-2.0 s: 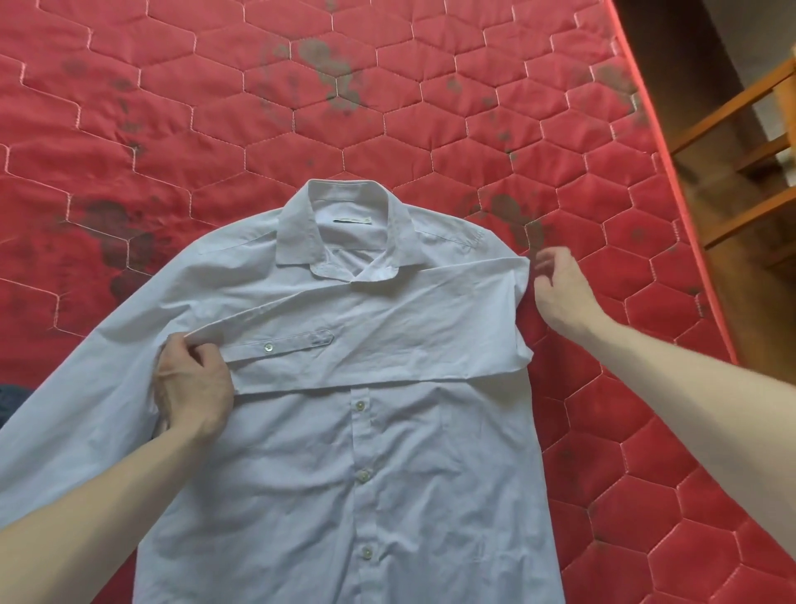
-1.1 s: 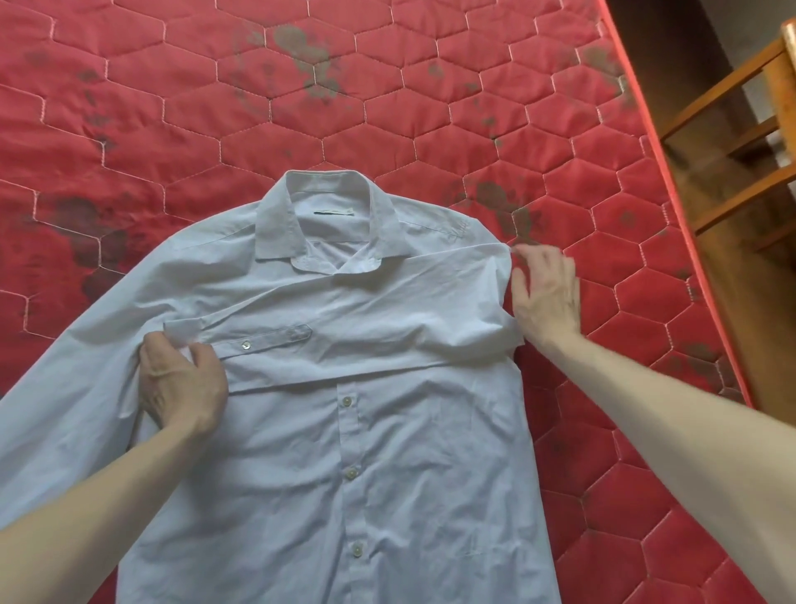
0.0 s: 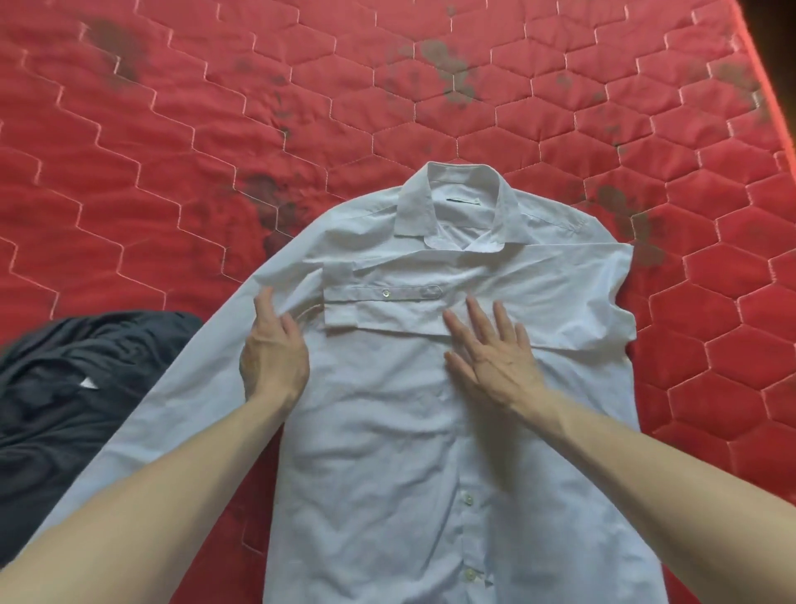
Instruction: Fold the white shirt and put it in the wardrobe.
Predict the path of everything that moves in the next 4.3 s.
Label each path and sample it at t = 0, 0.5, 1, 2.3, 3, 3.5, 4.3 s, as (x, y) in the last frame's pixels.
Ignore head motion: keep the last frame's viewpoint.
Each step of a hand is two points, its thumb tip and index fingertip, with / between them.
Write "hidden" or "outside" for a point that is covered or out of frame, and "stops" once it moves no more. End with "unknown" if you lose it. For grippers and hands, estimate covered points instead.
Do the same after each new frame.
white button-up shirt: (458, 399) (442, 398) (402, 401) (391, 464) (475, 431) (468, 385) (462, 370)
left hand: (280, 318)/(269, 292) (207, 357)/(196, 357) (149, 428)/(118, 425) (148, 373)/(171, 374) (332, 353)/(316, 363) (324, 261)/(308, 266) (364, 281)/(358, 261)
right hand: (449, 352)/(448, 309) (323, 334)/(329, 291) (317, 346)/(329, 294) (204, 426)/(118, 374) (578, 287)/(591, 317) (627, 281)/(621, 298) (559, 277)/(562, 252)

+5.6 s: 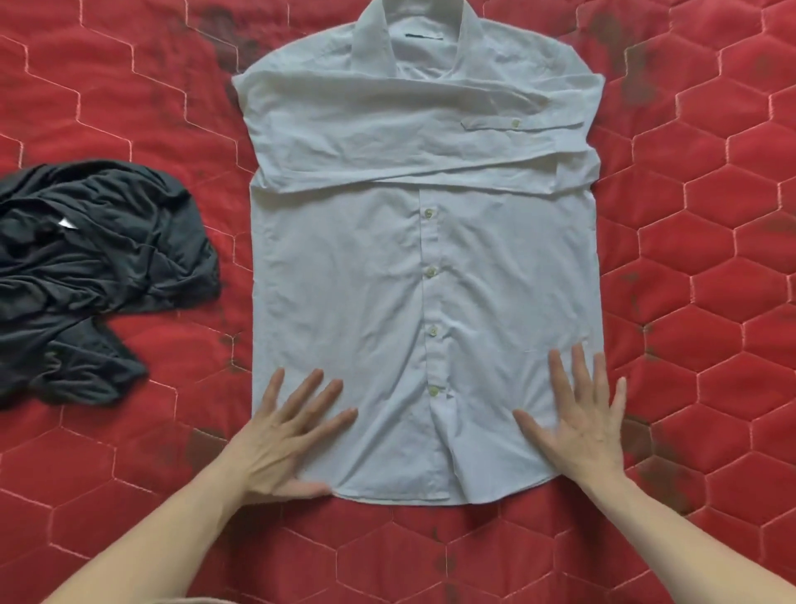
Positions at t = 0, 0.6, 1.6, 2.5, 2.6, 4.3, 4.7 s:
white button-up shirt: (425, 255) (425, 255) (424, 193) (426, 187) (427, 189) (422, 189) (419, 227)
left hand: (326, 485)/(344, 408) (264, 455)/(325, 432) (255, 252)/(276, 250) (359, 245)/(346, 203) (411, 281)/(410, 237) (279, 306)/(314, 255) (237, 352)/(279, 288)
right hand: (520, 411)/(556, 353) (568, 466)/(535, 410) (589, 226)/(590, 249) (516, 231)/(524, 213) (453, 255)/(458, 221) (593, 302)/(565, 274) (615, 347)/(589, 337)

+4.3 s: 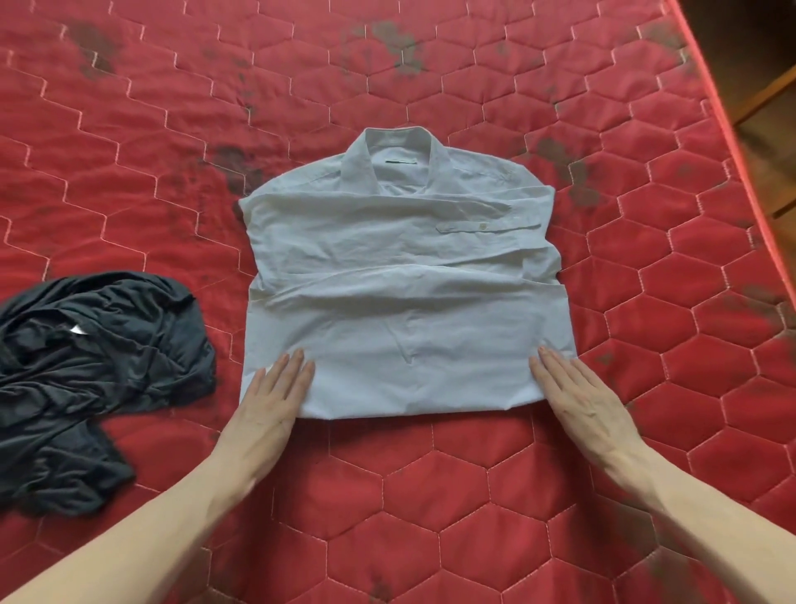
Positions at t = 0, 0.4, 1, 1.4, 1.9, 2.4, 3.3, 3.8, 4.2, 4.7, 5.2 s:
white button-up shirt: (405, 286) (403, 321) (390, 351) (388, 316) (388, 306) (382, 295) (388, 295) (392, 295) (392, 295) (392, 295) (391, 303)
left hand: (272, 402)/(307, 352) (228, 453)/(272, 385) (171, 413)/(149, 428) (202, 296)/(206, 300) (239, 252)/(235, 258) (255, 249)/(240, 235) (280, 325)/(260, 289) (388, 268)/(380, 227) (317, 278)/(307, 243) (300, 302)/(279, 272) (416, 358)/(412, 316)
right hand: (571, 386)/(543, 359) (596, 432)/(572, 422) (661, 419)/(650, 410) (573, 248)/(568, 258) (524, 219)/(525, 229) (508, 215)/(522, 198) (500, 297)/(520, 266) (399, 260)/(400, 227) (486, 254)/(500, 226) (517, 287)/(541, 260) (525, 323)/(551, 315)

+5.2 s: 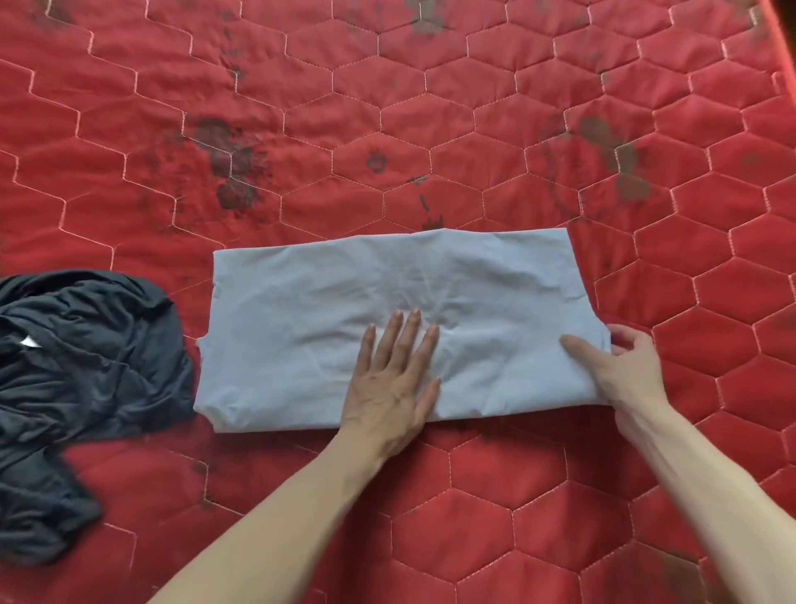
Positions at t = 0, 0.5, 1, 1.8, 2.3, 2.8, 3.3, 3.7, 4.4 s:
white button-up shirt: (404, 318) (368, 333) (211, 333) (247, 333) (281, 336) stops
left hand: (431, 379)/(428, 328) (354, 370)/(353, 340) (203, 355)/(240, 358) (213, 369)/(219, 366) (214, 361)/(210, 366) (228, 345)/(213, 309) (257, 372)/(244, 323) (271, 322)/(244, 277) (241, 336)/(195, 339)
right hand: (561, 340)/(589, 330) (536, 328)/(539, 354) (275, 345)/(279, 317) (263, 385)/(284, 348) (386, 384)/(411, 333) (400, 400)/(410, 345) (346, 337)/(382, 290) (318, 297)/(328, 253) (351, 316)/(387, 277)

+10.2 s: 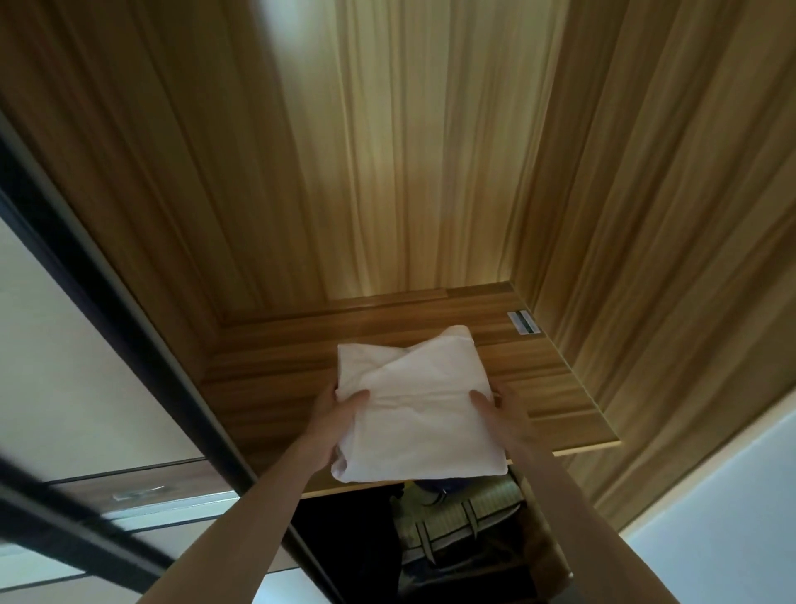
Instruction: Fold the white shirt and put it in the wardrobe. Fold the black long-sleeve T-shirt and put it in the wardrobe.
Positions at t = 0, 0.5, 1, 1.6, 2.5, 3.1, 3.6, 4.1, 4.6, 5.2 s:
white button-up shirt: (417, 408) (408, 398) (401, 397) (401, 397) hidden hidden hidden hidden hidden hidden
left hand: (366, 389)/(352, 377) (351, 379)/(336, 362) (385, 419)/(373, 383) (340, 435)/(328, 399) unknown
right hand: (469, 388)/(478, 384) (462, 366)/(468, 355) (426, 397)/(432, 365) (395, 434)/(413, 387) unknown

